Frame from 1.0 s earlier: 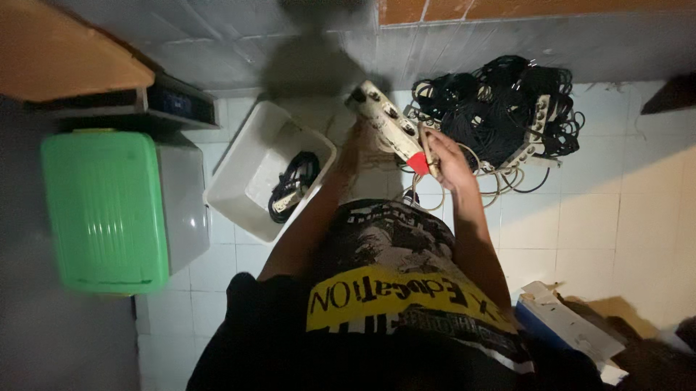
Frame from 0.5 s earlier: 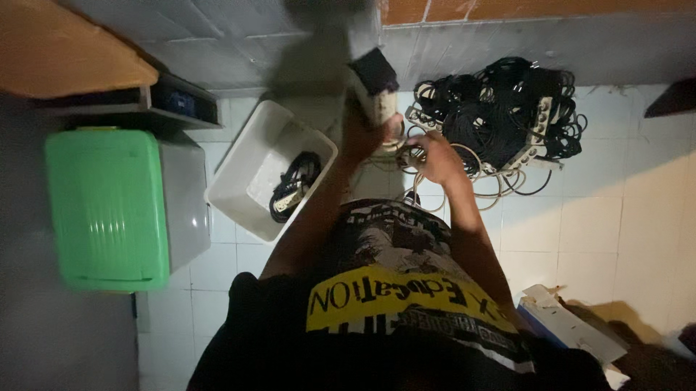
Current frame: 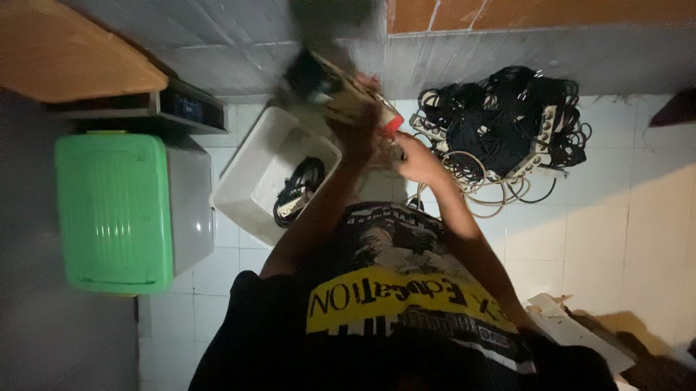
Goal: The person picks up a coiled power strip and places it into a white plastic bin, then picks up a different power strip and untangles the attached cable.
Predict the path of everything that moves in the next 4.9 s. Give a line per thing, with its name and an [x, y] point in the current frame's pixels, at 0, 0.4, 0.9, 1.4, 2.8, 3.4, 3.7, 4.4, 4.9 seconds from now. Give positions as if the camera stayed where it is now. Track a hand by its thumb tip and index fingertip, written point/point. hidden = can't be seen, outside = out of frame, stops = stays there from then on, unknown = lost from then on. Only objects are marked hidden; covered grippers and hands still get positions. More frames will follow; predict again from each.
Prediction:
white power strip with red end and cream cable: [350, 96] [341, 68] [406, 89] [417, 137] [386, 115] [388, 111] [396, 132] [406, 169] [385, 135]
left hand: [358, 97]/[370, 78] [312, 73]/[357, 58] [415, 155]/[415, 159] [405, 147]/[392, 145] [398, 178]/[396, 182] [397, 132]/[391, 139] [406, 126]/[393, 128] [395, 118]/[390, 127] [389, 165]/[387, 171]
right hand: [398, 160]/[389, 134] [409, 142]/[413, 157] [438, 115]/[429, 127] [441, 126]/[438, 125] [429, 106]/[426, 109] [417, 127]/[418, 128] [401, 140]/[400, 134] [410, 185]/[402, 175] [427, 143]/[424, 139]

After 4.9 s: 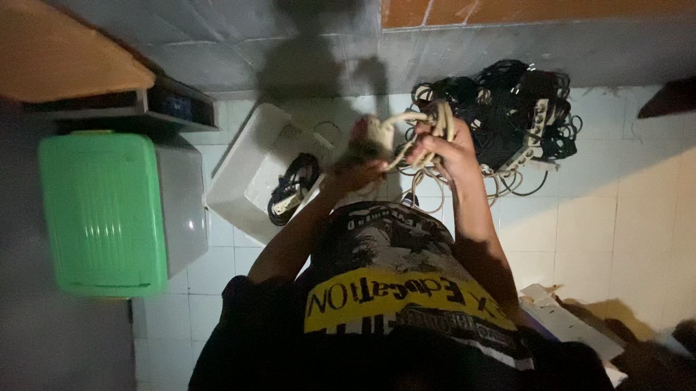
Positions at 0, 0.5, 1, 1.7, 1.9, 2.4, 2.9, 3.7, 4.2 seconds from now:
white power strip with red end and cream cable: [377, 137] [407, 148] [393, 180] [382, 157] [375, 101] [387, 139] [392, 159] [401, 180] [403, 171]
left hand: [382, 166]/[381, 172] [402, 169]/[398, 165] [395, 158]/[382, 148] [386, 165]/[389, 172] [394, 179]/[388, 177] [396, 174]/[391, 166] [392, 141]/[375, 144] [358, 146]/[346, 153] [374, 166]/[369, 168]
right hand: [420, 144]/[417, 141] [399, 155]/[398, 151] [389, 168]/[388, 184] [429, 143]/[415, 133] [425, 116]/[418, 113] [394, 145]/[410, 147] [392, 182]/[390, 167] [415, 177]/[417, 176] [423, 164]/[420, 165]

